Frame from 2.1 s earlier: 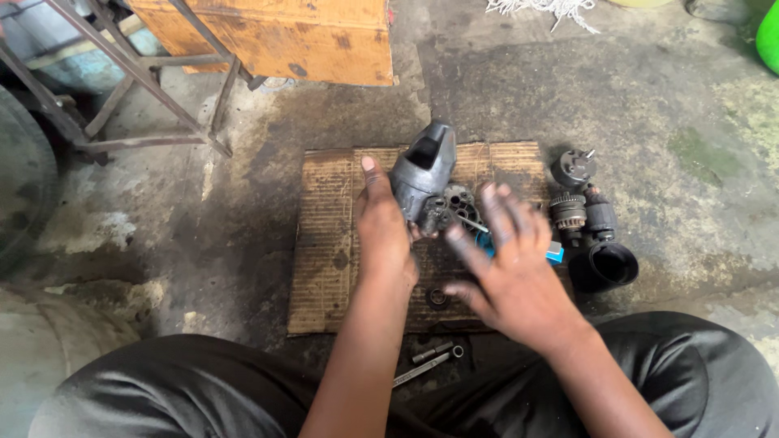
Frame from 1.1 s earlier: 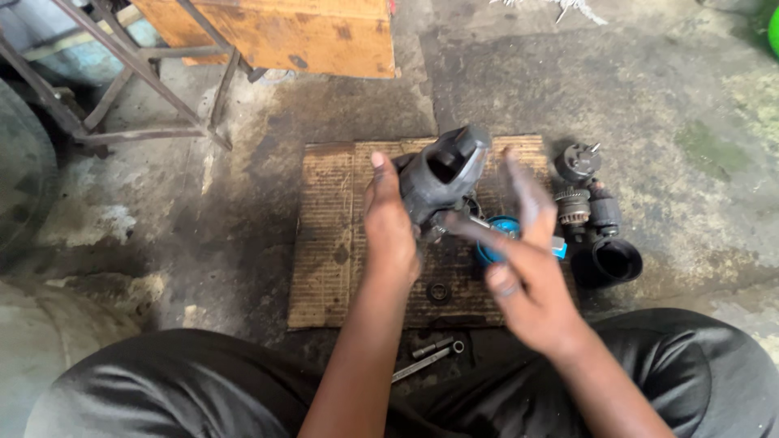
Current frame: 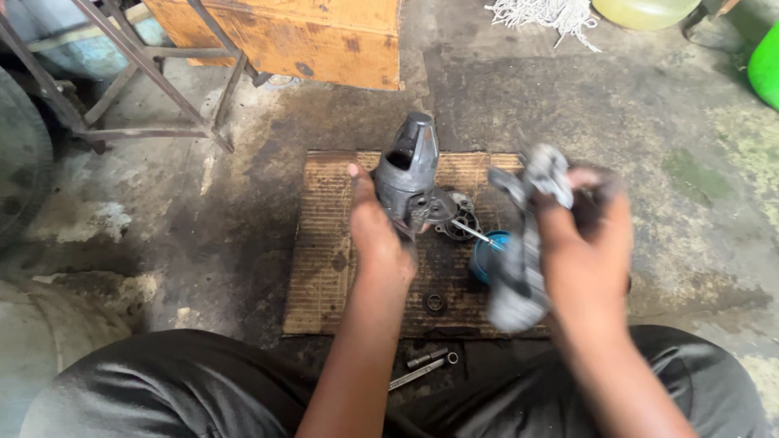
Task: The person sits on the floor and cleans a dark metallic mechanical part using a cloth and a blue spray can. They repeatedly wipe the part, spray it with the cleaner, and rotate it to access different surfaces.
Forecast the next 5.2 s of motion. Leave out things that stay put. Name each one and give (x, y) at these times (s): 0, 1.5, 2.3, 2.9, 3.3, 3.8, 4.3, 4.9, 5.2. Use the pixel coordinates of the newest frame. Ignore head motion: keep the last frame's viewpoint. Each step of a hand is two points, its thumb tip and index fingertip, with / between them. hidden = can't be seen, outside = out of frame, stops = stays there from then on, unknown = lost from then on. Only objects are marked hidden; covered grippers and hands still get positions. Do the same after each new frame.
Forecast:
dark metal starter motor housing: (409, 176) (398, 161) (408, 160) (430, 175) (426, 169) (415, 170) (423, 170) (425, 168) (399, 156)
dirty grey cloth: (527, 237) (508, 247) (563, 207) (595, 187) (496, 201) (482, 258) (481, 229) (507, 216) (459, 222)
left hand: (351, 170)/(395, 159) (419, 169)/(410, 158) (409, 171)/(421, 158) (453, 186)/(438, 168) (449, 178)/(439, 167) (435, 175)/(426, 167) (432, 181)/(438, 169) (446, 183)/(438, 167) (410, 175)/(406, 156)
right hand: (545, 204)/(561, 194) (559, 212)/(552, 203) (585, 200)/(588, 185) (583, 206)/(599, 172) (508, 262)/(499, 212) (478, 270)/(489, 237) (488, 255)/(486, 230) (508, 260)/(508, 223) (471, 289)/(458, 258)

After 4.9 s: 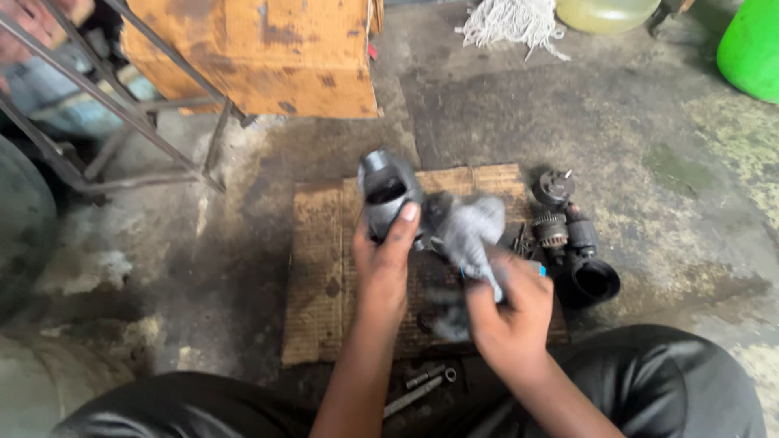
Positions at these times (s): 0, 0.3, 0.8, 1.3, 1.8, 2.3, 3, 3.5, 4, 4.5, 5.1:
dark metal starter motor housing: (392, 197) (365, 189) (351, 187) (356, 193) (313, 207) (331, 201) (347, 207) (349, 204) (335, 200) (320, 213) (314, 208)
dirty grey cloth: (470, 237) (427, 246) hidden hidden hidden hidden hidden hidden hidden hidden hidden
blue oil can with long spout: (536, 269) (536, 269) (536, 269) (478, 281) (536, 255) (490, 263) (484, 263) (490, 264) (508, 259) (496, 263) (494, 264)
left hand: (412, 210)/(406, 195) (376, 205)/(373, 187) (326, 202)/(350, 178) (316, 207)/(367, 183) (312, 211)/(312, 195) (308, 208)/(337, 195) (321, 206)/(361, 206) (324, 202)/(359, 212) (305, 205)/(344, 210) (273, 222)/(325, 196) (277, 216)/(305, 196)
right hand: (474, 280)/(471, 244) (443, 311)/(429, 281) (536, 253)/(544, 223) (506, 272)/(524, 293) (625, 222)/(619, 241) (558, 228)/(562, 253) (550, 228)/(545, 248) (557, 231)/(552, 251) (579, 234)/(569, 243) (566, 234)/(563, 251) (559, 235)/(553, 244)

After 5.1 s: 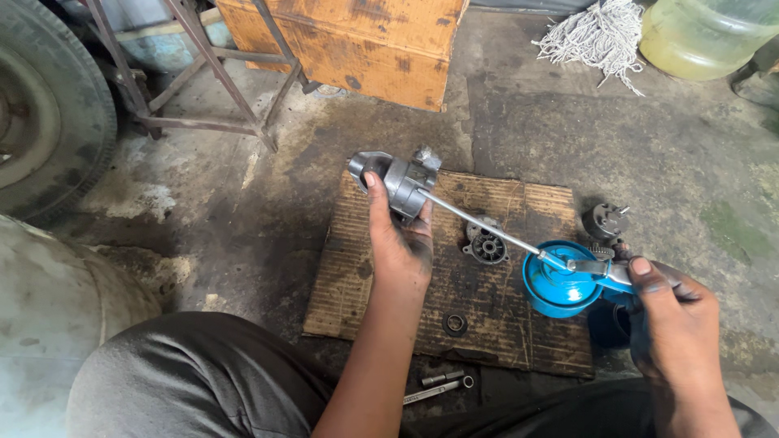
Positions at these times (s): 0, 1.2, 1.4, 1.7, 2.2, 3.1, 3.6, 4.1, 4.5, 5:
dark metal starter motor housing: (397, 183) (392, 202) (388, 206) (391, 203) (371, 201) (396, 197) (362, 196) (444, 208) (448, 209) (452, 213)
dirty grey cloth: hidden hidden hidden hidden hidden (636, 298) (605, 308) (581, 334) (608, 322) (628, 328)
blue oil can with long spout: (562, 280) (540, 288) (499, 291) (497, 297) (510, 302) stops
left hand: (366, 181)/(387, 169) (351, 189)/(380, 188) (347, 191)/(375, 186) (347, 185)/(376, 180) (323, 188)/(362, 181) (354, 179)/(389, 177) (313, 189)/(369, 178) (395, 191)/(465, 198) (395, 191)/(472, 202) (403, 196)/(490, 179)
right hand: (642, 266)/(629, 274) (595, 265)/(584, 273) (547, 263)/(538, 285) (543, 302)/(551, 299) (521, 407)/(503, 347) (734, 264)/(700, 263) (694, 270)/(665, 262) (640, 290)/(639, 286) (693, 285)/(690, 291) (724, 288)/(726, 297)

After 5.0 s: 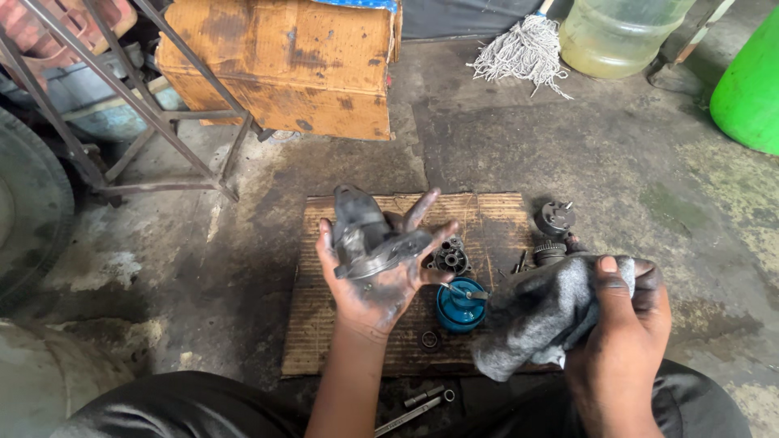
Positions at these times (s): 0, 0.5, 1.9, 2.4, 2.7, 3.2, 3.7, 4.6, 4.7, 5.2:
dark metal starter motor housing: (366, 237) (361, 260) (416, 273) (458, 253) (439, 241) (446, 249) (430, 264) (445, 253) (445, 249) (437, 252)
dirty grey cloth: (544, 314) (547, 313) (488, 309) (528, 306) (537, 292) (503, 276) (483, 293) (604, 277) (604, 275) (493, 300)
left hand: (321, 229)/(394, 202) (312, 243)/(394, 272) (383, 262)/(451, 227) (444, 242)/(475, 227) (428, 219)/(443, 220) (459, 235)/(456, 233) (440, 249)/(441, 247) (435, 241)/(440, 233) (435, 241)/(442, 234) (441, 245)/(441, 237)
right hand: (610, 264)/(613, 271) (611, 264)/(612, 266) (457, 354)/(480, 340) (588, 271)/(579, 264) (550, 311)/(571, 309) (486, 322)/(506, 305) (483, 325)/(498, 308) (691, 285)/(662, 277) (689, 292)/(673, 280) (510, 327)/(531, 314)

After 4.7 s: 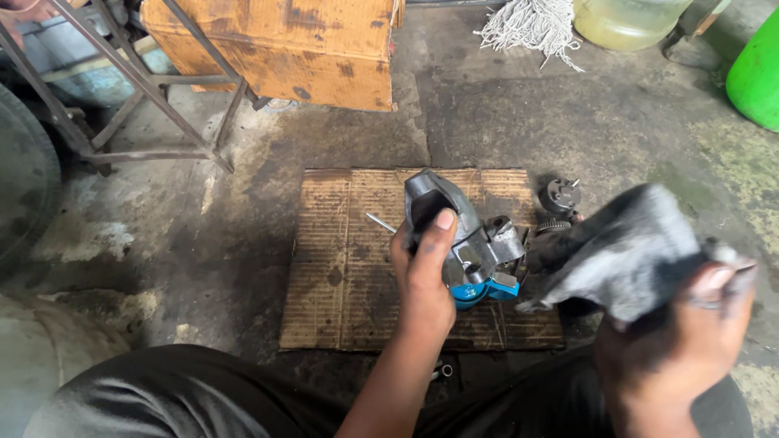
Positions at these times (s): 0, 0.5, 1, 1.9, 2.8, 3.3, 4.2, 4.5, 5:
dark metal starter motor housing: (453, 227) (445, 231) (451, 233) (510, 236) (508, 260) (474, 248) (433, 219) (423, 213) (431, 218)
dirty grey cloth: (621, 258) (501, 281) (529, 278) (574, 237) (571, 259) (547, 288) (505, 252) (496, 274) (541, 288)
left hand: (443, 219)/(450, 212) (450, 223)/(449, 214) (485, 231)/(465, 205) (507, 212)/(504, 213) (445, 224)/(504, 212) (444, 228)/(488, 207) (420, 199)/(432, 187) (388, 190)/(415, 179) (400, 191)/(430, 184)
right hand: (713, 278)/(695, 265) (518, 310)/(540, 297) (495, 316)/(521, 316) (603, 258)/(594, 248) (602, 261)/(598, 259) (588, 300)/(598, 288) (497, 301)/(509, 288) (567, 276)/(553, 262) (543, 275)/(563, 268)

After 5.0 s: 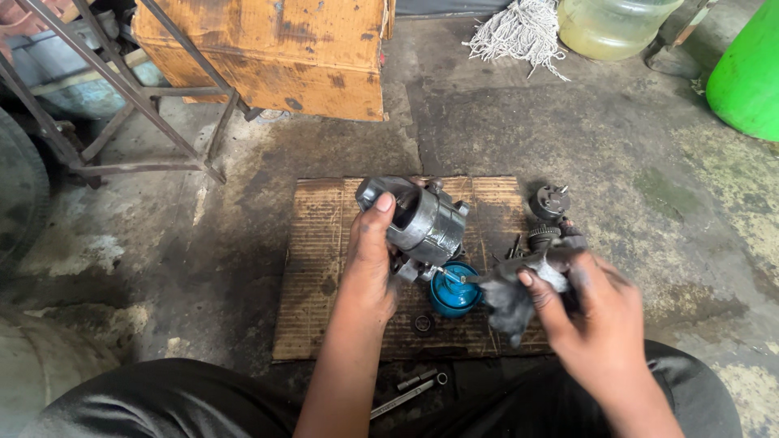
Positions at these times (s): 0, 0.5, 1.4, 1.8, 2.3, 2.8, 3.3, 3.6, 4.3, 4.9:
dark metal starter motor housing: (417, 223) (418, 221) (451, 233) (450, 209) (429, 212) (431, 214) (441, 220) (432, 211) (432, 219) (424, 215)
dirty grey cloth: (526, 290) (559, 287) (500, 243) (484, 254) (474, 266) (477, 267) (497, 256) (480, 253) (481, 227) (584, 241)
left hand: (386, 197)/(417, 190) (379, 193)/(417, 188) (463, 217)/(456, 205) (429, 199)/(448, 201) (410, 201)/(427, 196) (399, 203)/(432, 198) (416, 199)/(435, 196) (410, 198)/(414, 187) (425, 208)/(426, 200) (402, 204)/(400, 179)
right hand: (528, 277)/(547, 269) (586, 254)/(613, 258) (498, 250)/(512, 246) (453, 300)/(467, 284) (483, 300)/(495, 279) (478, 307)/(489, 296) (492, 295)/(503, 280) (486, 289)/(496, 278) (464, 288)/(486, 288) (603, 261)/(608, 244)

